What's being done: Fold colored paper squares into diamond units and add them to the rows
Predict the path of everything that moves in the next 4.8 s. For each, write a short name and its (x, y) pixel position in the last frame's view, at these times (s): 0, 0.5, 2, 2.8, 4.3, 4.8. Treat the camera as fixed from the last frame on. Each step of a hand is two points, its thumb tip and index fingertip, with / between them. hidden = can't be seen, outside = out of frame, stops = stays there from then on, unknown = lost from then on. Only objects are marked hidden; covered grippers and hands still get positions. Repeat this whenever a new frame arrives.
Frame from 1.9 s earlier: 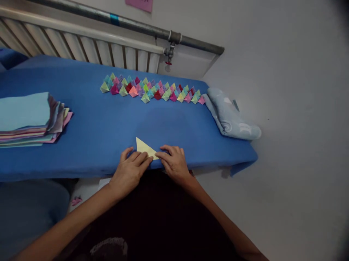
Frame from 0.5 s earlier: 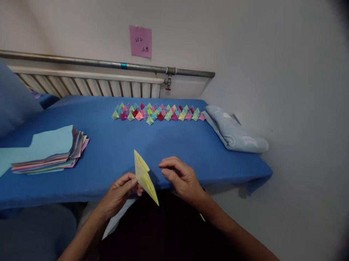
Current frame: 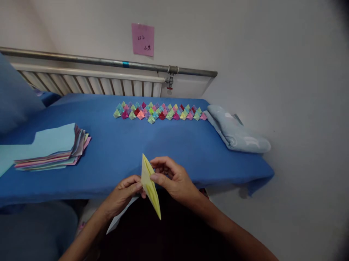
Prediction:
yellow folded paper: (150, 185) (151, 184) (152, 176) (149, 180) (153, 164) (153, 163)
left hand: (141, 182)/(142, 188) (142, 183)/(142, 189) (148, 173)/(150, 163) (149, 171)/(145, 174) (143, 170)/(152, 167) (148, 169)/(152, 164)
right hand: (150, 175)/(149, 164) (154, 174)/(151, 162) (158, 168)/(153, 169) (158, 169)/(155, 160) (159, 171)/(154, 165) (158, 170)/(155, 165)

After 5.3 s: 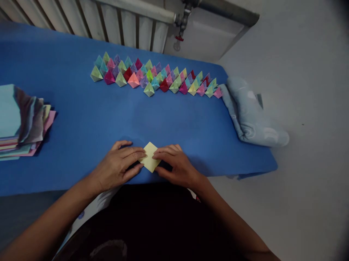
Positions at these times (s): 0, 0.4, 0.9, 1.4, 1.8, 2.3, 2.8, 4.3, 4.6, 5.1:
left hand: (141, 164)/(148, 156) (143, 165)/(148, 156) (140, 159)/(146, 155) (140, 154)/(140, 154) (141, 152)/(139, 154) (137, 156)/(151, 155) (143, 163)/(149, 157) (144, 152)/(141, 153) (144, 151)/(140, 152) (139, 157)/(149, 153)
right hand: (157, 168)/(152, 161) (155, 164)/(152, 159) (159, 157)/(155, 157) (160, 153)/(160, 155) (161, 151)/(162, 155) (163, 151)/(161, 150) (158, 157)/(153, 158) (150, 152)/(153, 155) (151, 152)/(149, 152) (152, 152)/(147, 146)

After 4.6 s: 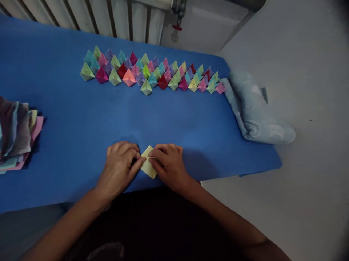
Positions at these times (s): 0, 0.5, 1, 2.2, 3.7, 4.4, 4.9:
yellow folded paper: (149, 162) (150, 162) (153, 162) (159, 146) (158, 154) stops
left hand: (143, 156)/(140, 158) (139, 164)/(149, 159) (148, 159)/(144, 161) (158, 154)/(149, 155) (150, 156)/(149, 156) (151, 150)/(145, 152) (150, 150)/(144, 152)
right hand: (151, 158)/(149, 158) (152, 157)/(146, 151) (167, 148)/(161, 140) (157, 147)/(153, 143) (165, 158)/(165, 161) (165, 156)/(168, 162) (164, 163)/(153, 157)

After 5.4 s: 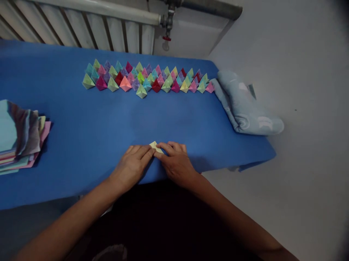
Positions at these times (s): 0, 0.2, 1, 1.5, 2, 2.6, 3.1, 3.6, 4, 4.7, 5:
yellow folded paper: (155, 149) (156, 150) (156, 152) (157, 152) (157, 151) (157, 150) (158, 151) (161, 151) (157, 138) (156, 178) (151, 171)
left hand: (147, 155)/(155, 150) (147, 156)/(154, 152) (152, 154)/(152, 151) (152, 153)/(153, 152) (152, 152)/(153, 150) (151, 151)/(152, 150) (154, 153)/(151, 150) (153, 150)/(153, 150) (149, 140)/(151, 136) (162, 174)/(163, 169) (154, 168)/(155, 168)
right hand: (161, 157)/(150, 152) (162, 161)/(153, 154) (176, 162)/(174, 155) (176, 163)/(174, 157) (163, 168)/(159, 160) (159, 167)/(157, 156) (159, 166)/(157, 156) (159, 166)/(158, 156) (175, 164)/(171, 154) (180, 171)/(173, 172) (185, 169)/(178, 167)

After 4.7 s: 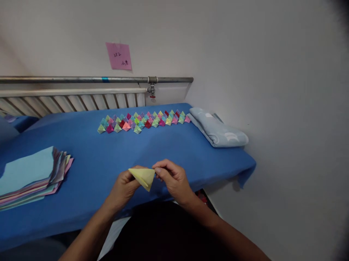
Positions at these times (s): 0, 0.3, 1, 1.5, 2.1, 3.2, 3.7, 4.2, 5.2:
yellow folded paper: (143, 178) (141, 176) (145, 162) (147, 165) (148, 166) (141, 173) (140, 170) (141, 171) (142, 176)
left hand: (148, 176)/(150, 175) (143, 173)/(144, 174) (142, 164)/(144, 165) (142, 165)/(143, 159) (141, 170)/(145, 164) (139, 161)/(139, 165) (136, 159)/(137, 165) (139, 161)/(140, 168) (141, 164)/(141, 171)
right hand: (156, 168)/(152, 170) (160, 167)/(156, 167) (149, 168)/(145, 165) (157, 167)/(147, 163) (157, 167)/(147, 166) (152, 171)/(146, 165) (139, 174)/(142, 180) (140, 174)/(143, 182) (144, 175)/(146, 172)

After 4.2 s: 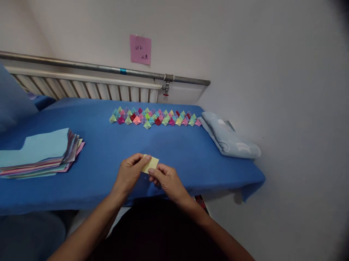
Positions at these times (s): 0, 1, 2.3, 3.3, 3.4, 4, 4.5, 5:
yellow folded paper: (151, 165) (150, 170) (153, 178) (153, 180) (152, 180) stops
left hand: (151, 155)/(150, 163) (152, 158)/(149, 165) (147, 181)/(153, 179) (149, 187)/(156, 179) (150, 187)/(155, 180) (149, 185)/(152, 181) (146, 180)/(150, 177) (147, 176)/(145, 180)
right hand: (149, 168)/(151, 176) (153, 170)/(154, 168) (159, 175)/(155, 175) (159, 183)/(154, 181) (159, 183)/(154, 180) (158, 182)/(154, 180) (157, 179)/(155, 178) (157, 173)/(157, 177)

